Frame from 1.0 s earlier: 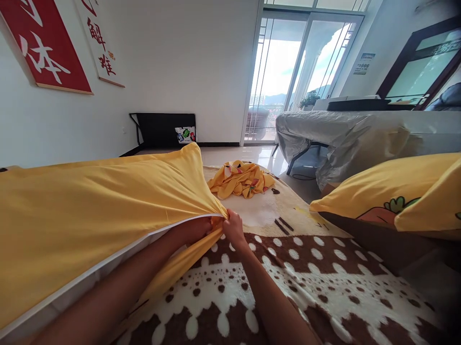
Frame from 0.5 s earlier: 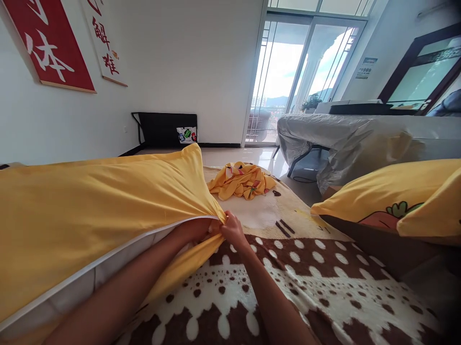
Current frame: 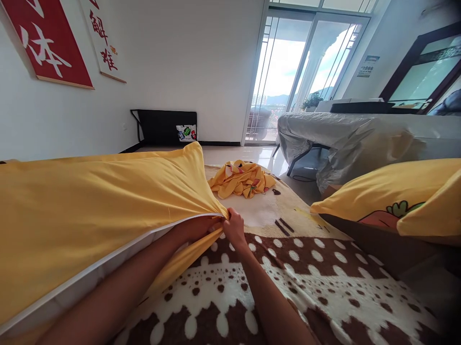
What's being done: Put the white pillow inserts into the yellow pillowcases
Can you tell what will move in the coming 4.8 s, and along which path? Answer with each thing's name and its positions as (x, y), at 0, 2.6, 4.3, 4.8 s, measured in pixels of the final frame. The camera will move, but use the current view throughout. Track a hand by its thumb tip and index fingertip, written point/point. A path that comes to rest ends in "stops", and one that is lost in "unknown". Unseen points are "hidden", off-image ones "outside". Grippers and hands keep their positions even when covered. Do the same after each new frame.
white pillow insert: (86, 283) (91, 276) hidden (112, 251)
right hand: (228, 223)/(223, 219) (224, 221)/(220, 219) (220, 226)/(221, 229) (223, 219)/(221, 223)

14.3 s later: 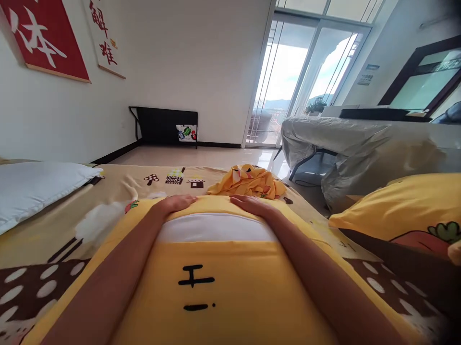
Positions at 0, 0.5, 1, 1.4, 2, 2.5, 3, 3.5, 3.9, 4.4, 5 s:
yellow pillowcase with "Hi" print: (212, 268) (213, 272) (214, 277) (195, 297) (181, 318) (164, 328) (169, 314) (183, 301) (198, 282) (204, 284) (187, 295)
white pillow insert: (215, 228) (214, 231) (214, 234) (202, 239) (177, 258) (155, 255) (170, 246) (209, 239) (209, 225) (212, 226) (197, 223)

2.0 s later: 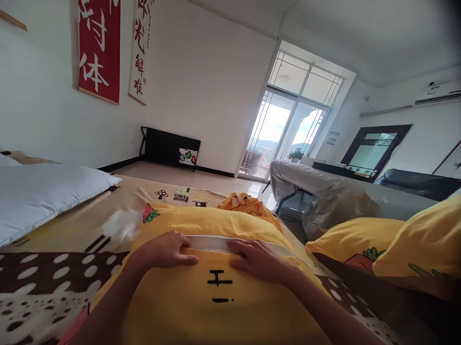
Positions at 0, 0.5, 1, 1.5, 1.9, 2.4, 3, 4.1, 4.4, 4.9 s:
yellow pillowcase with "Hi" print: (220, 278) (213, 280) (213, 274) (215, 275) (220, 269) (223, 272) (219, 268) (215, 260) (215, 258) (225, 259)
white pillow insert: (215, 243) (203, 239) (211, 235) (232, 236) (228, 229) (228, 231) (225, 224) (216, 224) (202, 220) (227, 223)
left hand: (198, 259)/(183, 262) (196, 250)/(185, 264) (196, 231)/(185, 244) (199, 236)/(192, 244) (201, 238)/(197, 244) (196, 227)/(193, 223) (187, 220)/(185, 226) (173, 229)/(170, 232) (172, 228)/(169, 236) (173, 231)/(173, 236)
right hand: (231, 260)/(231, 253) (207, 251)/(210, 256) (226, 256)/(226, 253) (276, 252)/(279, 257) (261, 234)/(264, 241) (263, 239)/(260, 232) (267, 219)/(271, 229) (255, 224)/(257, 235) (217, 212)/(215, 211) (180, 233)/(176, 235)

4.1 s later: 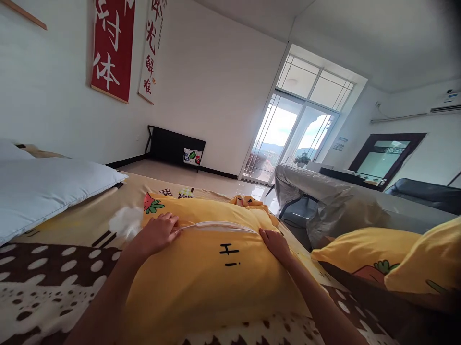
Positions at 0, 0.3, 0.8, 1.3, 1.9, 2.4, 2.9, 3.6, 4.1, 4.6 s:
yellow pillowcase with "Hi" print: (220, 263) (220, 261) (230, 262) (231, 261) (233, 262) (234, 261) (234, 263) (232, 267) (225, 265) (236, 265)
white pillow insert: (222, 226) (209, 221) (233, 225) (231, 225) (231, 226) (233, 226) (240, 227) (229, 213) (226, 221) (237, 222)
left hand: (179, 229)/(176, 231) (178, 227)/(175, 235) (179, 231)/(179, 235) (172, 237)/(176, 237) (170, 234)/(175, 241) (170, 237)/(175, 242) (206, 238)/(207, 239) (169, 210)/(167, 205) (186, 218)/(184, 222) (188, 210)/(185, 218)
right hand: (261, 228)/(262, 240) (224, 214)/(222, 213) (186, 233)/(182, 235) (189, 245)/(181, 248) (187, 248)/(178, 248) (195, 245)/(190, 248) (276, 241)/(275, 242) (276, 241)/(273, 243) (268, 242)/(263, 246) (289, 235)/(283, 239)

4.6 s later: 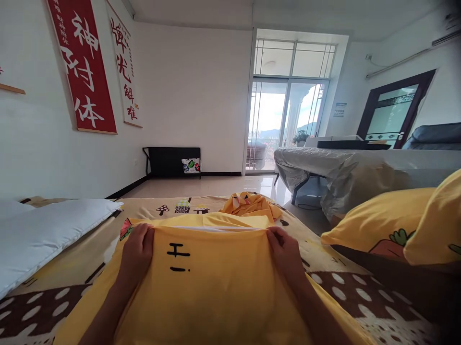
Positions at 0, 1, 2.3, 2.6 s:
yellow pillowcase with "Hi" print: (209, 278) (207, 247) stops
white pillow insert: (209, 229) (208, 257) (208, 265) (210, 258)
left hand: (153, 230)/(154, 238) (171, 254)/(161, 258) (154, 266)/(153, 273) (157, 252)/(153, 262)
right hand: (267, 231)/(265, 236) (254, 255)/(258, 253) (267, 257)/(267, 264) (271, 257)/(269, 266)

